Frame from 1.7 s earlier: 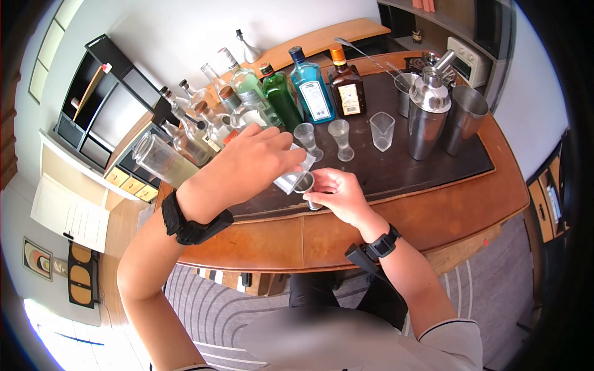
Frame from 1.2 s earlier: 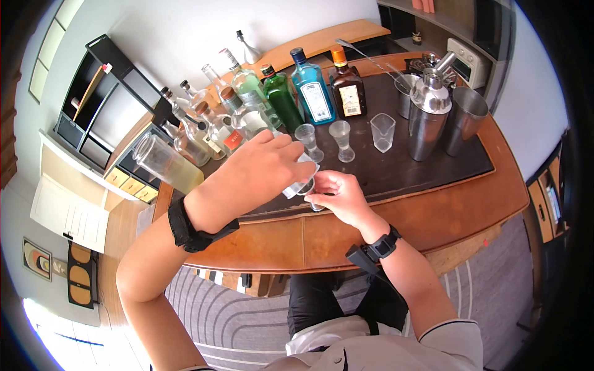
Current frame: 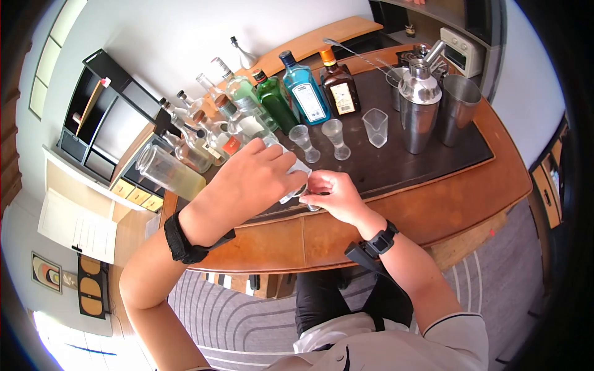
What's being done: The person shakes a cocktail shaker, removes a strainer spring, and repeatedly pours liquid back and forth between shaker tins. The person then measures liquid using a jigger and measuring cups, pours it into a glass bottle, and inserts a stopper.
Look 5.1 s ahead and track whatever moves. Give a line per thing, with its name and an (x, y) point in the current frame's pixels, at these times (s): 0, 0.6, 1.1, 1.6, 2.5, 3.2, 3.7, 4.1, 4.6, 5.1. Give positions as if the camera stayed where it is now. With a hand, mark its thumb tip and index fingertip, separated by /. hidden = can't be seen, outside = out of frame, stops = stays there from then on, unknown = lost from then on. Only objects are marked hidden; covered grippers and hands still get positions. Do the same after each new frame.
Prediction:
translucent plastic measuring cup with handle: (293, 173) (289, 170) (261, 173) (275, 178) (268, 179) (268, 179) (267, 179) (268, 178) (265, 174) (263, 173)
steel jigger: (307, 195) (306, 195) (307, 186) (295, 162) (295, 148) (298, 139) (300, 133) (297, 136) (266, 151) (368, 158)
left hand: (280, 180)/(288, 180) (276, 180)/(282, 178) (244, 174)/(241, 172) (260, 184)/(267, 186) (262, 189)/(270, 190) (263, 189)/(270, 191) (263, 190)/(269, 189) (263, 190)/(271, 188) (267, 192)/(275, 184) (274, 195)/(271, 184)
right hand: (302, 200)/(300, 182) (301, 200)/(299, 182) (304, 192)/(302, 172) (291, 157)/(293, 148) (292, 134)/(294, 138) (300, 123)/(298, 127) (302, 120)/(298, 125) (299, 121)/(296, 125) (262, 140)/(270, 130) (367, 160)/(371, 142)

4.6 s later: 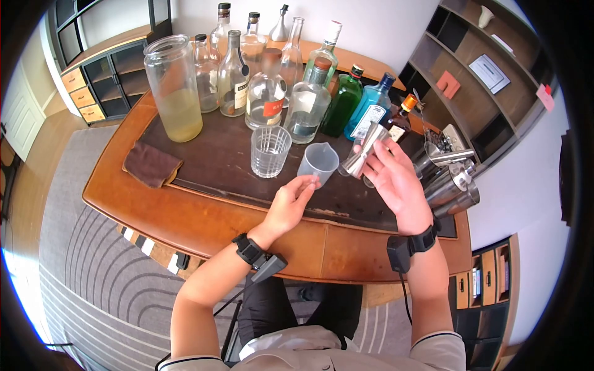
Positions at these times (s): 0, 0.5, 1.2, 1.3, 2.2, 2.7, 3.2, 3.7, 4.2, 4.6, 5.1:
steel jigger: (363, 151) (404, 200) (402, 209) stops
small square clear measuring cup: (410, 177) (410, 177) (410, 177) (410, 177) (382, 193) (357, 199) (357, 198) (357, 198) (367, 208) (367, 212) (371, 216)
clear plastic jigger: (352, 158) (352, 158) (352, 158) (352, 158) (352, 158) (352, 158) (351, 157) (355, 153) (370, 173) (373, 176) (378, 175)
left hand: (312, 184)/(317, 179) (312, 190)/(311, 176) (339, 229)/(338, 223) (361, 222)/(362, 215) (371, 218)/(360, 171) (359, 213)/(352, 184) (360, 214)/(351, 185) (359, 213)/(352, 185) (367, 225)/(367, 192) (364, 230)/(370, 196) (368, 236)/(376, 200)
right hand: (377, 143)/(372, 134) (404, 201)/(409, 188) (423, 196)/(438, 179) (416, 174)/(429, 153) (386, 192)/(389, 167) (365, 161)/(376, 115) (353, 166)/(357, 117) (358, 158)/(359, 111) (376, 181)/(371, 124) (374, 188)/(369, 135) (377, 190)/(381, 151)

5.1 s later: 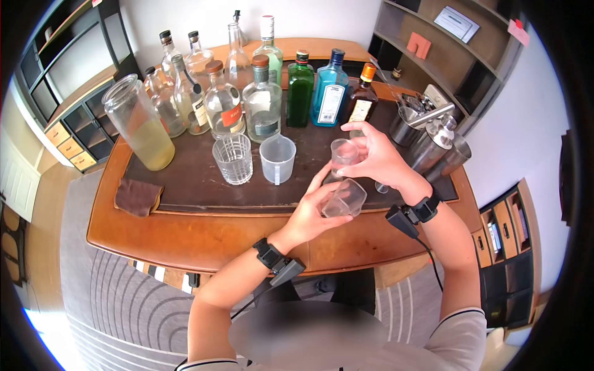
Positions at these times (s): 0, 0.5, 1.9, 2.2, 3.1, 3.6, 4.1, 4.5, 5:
small square clear measuring cup: (344, 199) (336, 189) (337, 192) stops
clear plastic jigger: (343, 156) (364, 156) (366, 155) (363, 160) (360, 157) (360, 159) (318, 114) (309, 144) (315, 141)
left hand: (347, 220)/(348, 181) (343, 210)/(338, 175) (345, 210)/(338, 174) (345, 210)/(335, 176) stops
right hand: (342, 172)/(340, 130) (359, 171)/(366, 144) (366, 178)/(348, 163) (362, 181)/(345, 167) (365, 184)/(346, 171) (367, 183)/(344, 171) (316, 121)/(324, 88) (311, 148)/(310, 128) (319, 144)/(313, 118)

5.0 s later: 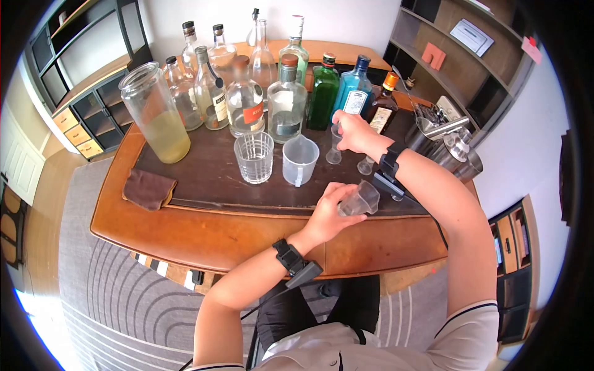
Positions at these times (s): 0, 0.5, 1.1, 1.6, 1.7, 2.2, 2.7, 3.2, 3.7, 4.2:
small square clear measuring cup: (359, 199) (357, 196) (352, 192) (348, 189) (349, 189) (350, 189) (351, 190) (349, 187) (359, 171) (355, 172)
right hand: (339, 149)/(335, 122) (385, 106)/(401, 81) (360, 172)/(387, 156) (361, 158)/(381, 147) (362, 158)/(380, 147) (364, 158)/(376, 149) (364, 158)/(375, 146) stops

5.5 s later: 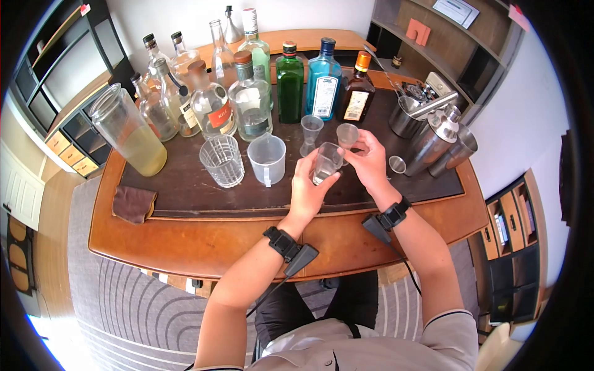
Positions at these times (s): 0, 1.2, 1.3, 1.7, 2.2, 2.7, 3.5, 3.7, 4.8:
clear plastic jigger: (347, 140) (347, 138) (348, 138) (350, 134) (354, 130) stops
right hand: (338, 149)/(347, 132) (352, 146)/(349, 126) (352, 146)/(348, 127) (355, 143)/(347, 126) (358, 141)/(345, 128) (356, 149)/(340, 135) (360, 147)/(343, 133) stops

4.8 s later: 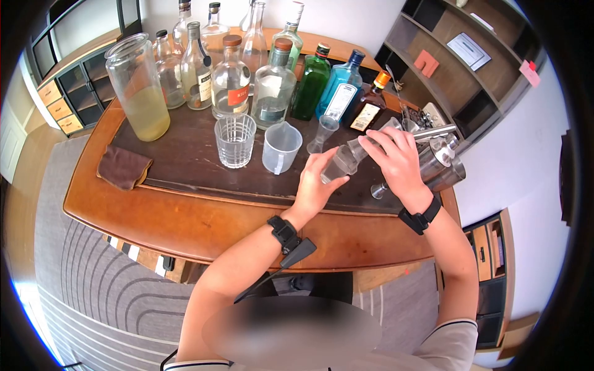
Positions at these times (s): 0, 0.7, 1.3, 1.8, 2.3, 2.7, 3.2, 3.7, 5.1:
clear plastic jigger: (373, 139) (374, 137) (374, 138) (373, 139) (363, 132) (355, 138) (355, 138) hidden hidden
clear glass bottle with brown stopper: (275, 91) (275, 91) (275, 91) (275, 91) (275, 91) (275, 91) (275, 91) (271, 90) (317, 213)
right hand: (376, 152)/(364, 137) (378, 152)/(364, 137) (378, 154)/(365, 137) (379, 155)/(364, 138) (359, 135)/(368, 123) (347, 146)/(359, 132) (364, 98)/(385, 69) (264, 56)/(286, 43) (339, 207)/(342, 168)

